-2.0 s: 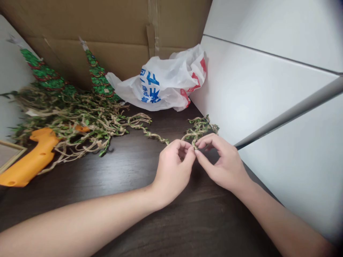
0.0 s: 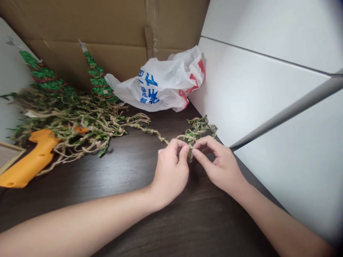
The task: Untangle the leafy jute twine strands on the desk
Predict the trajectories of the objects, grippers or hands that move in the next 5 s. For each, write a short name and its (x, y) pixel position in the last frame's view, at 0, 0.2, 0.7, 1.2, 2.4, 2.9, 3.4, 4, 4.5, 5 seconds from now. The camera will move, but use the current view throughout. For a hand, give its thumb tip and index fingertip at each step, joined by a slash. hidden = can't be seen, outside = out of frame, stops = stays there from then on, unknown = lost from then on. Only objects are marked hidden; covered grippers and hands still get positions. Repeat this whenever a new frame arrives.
left hand: (187, 147)/(190, 153) (187, 144)/(189, 151) (187, 148)/(191, 153) (186, 148)/(188, 153) (187, 147)/(189, 156) (188, 153)/(189, 140) (186, 146)/(184, 133) (192, 147)/(191, 145) (194, 148)/(192, 148) (191, 149)/(194, 151)
right hand: (194, 150)/(195, 152) (193, 150)/(195, 150) (192, 153)/(196, 157) (190, 156)/(203, 164) (214, 143)/(205, 139) (214, 137)/(212, 125) (192, 155)/(191, 153) (192, 148)/(191, 146) (196, 149)/(195, 150) (197, 152)/(196, 153)

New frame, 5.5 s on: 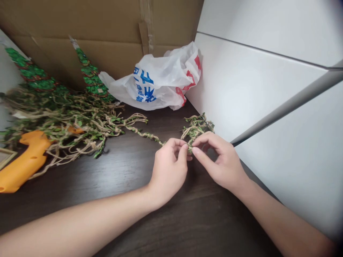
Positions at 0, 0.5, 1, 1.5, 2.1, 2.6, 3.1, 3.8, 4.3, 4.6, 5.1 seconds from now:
right hand: (194, 149)/(194, 151) (194, 152)/(193, 154) (192, 151)/(193, 156) (192, 148)/(196, 150) (191, 152)/(195, 154) (190, 152)/(196, 156) (192, 150)/(198, 155) (191, 148)/(195, 153) (203, 145)/(204, 152) (210, 147)/(204, 143) (221, 132)/(218, 126)

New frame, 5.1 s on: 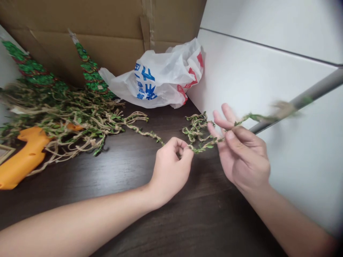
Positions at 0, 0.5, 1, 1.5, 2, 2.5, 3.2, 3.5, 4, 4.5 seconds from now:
knotted leafy jute twine strand: (196, 149) (193, 146) (192, 145) (189, 138) (189, 140) (193, 140) (192, 143) (192, 146) stops
left hand: (187, 148)/(189, 152) (188, 148)/(188, 145) (185, 151)/(189, 146) (186, 140)/(186, 137) (186, 141)/(184, 134) (193, 144)/(194, 145) (191, 147)/(194, 152) (192, 151)/(193, 156) stops
right hand: (224, 131)/(221, 124) (210, 125)/(206, 124) (209, 128)/(206, 125) (193, 147)/(196, 146) (190, 144)/(191, 147) (193, 144)/(193, 141) (196, 147)/(197, 149) (196, 150)/(198, 153) stops

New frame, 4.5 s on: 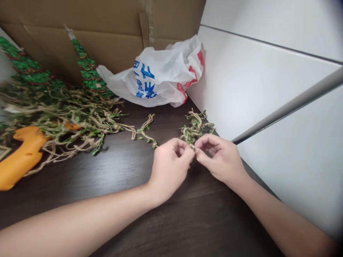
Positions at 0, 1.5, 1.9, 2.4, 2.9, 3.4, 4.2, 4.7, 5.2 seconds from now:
knotted leafy jute twine strand: (192, 146) (190, 144) (192, 145) (195, 146) (195, 143) (193, 142) (188, 143) (185, 146) (191, 142)
left hand: (190, 150)/(191, 154) (188, 147)/(189, 151) (188, 146)/(189, 150) (188, 148)/(189, 151) (187, 148)/(188, 152) (189, 149)/(188, 154) (178, 140)/(185, 139) (176, 132)/(182, 127) (189, 141)/(189, 135)
right hand: (195, 150)/(197, 152) (195, 148)/(195, 150) (196, 148)/(197, 151) (196, 152)/(199, 157) (208, 145)/(205, 160) (212, 146)/(203, 148) (207, 135)/(209, 119) (187, 156)/(188, 155) (194, 143)/(196, 146)

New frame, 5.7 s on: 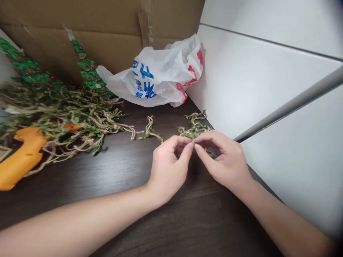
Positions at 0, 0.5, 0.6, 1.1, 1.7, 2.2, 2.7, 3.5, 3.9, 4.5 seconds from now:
left hand: (194, 145)/(195, 144) (189, 144)/(194, 141) (189, 144)/(194, 142) (191, 144)/(193, 146) (190, 150)/(191, 154) (191, 151)/(194, 154) (191, 150)/(193, 154) (190, 151)/(192, 155) (191, 151)/(193, 154) (190, 148)/(191, 153)
right hand: (198, 145)/(195, 143) (193, 143)/(194, 137) (194, 142)/(194, 137) (192, 144)/(193, 142) (198, 152)/(194, 153) (199, 152)/(198, 154) (195, 153)/(198, 153) (198, 152)/(196, 154) (199, 151)/(196, 153) (195, 150)/(199, 148)

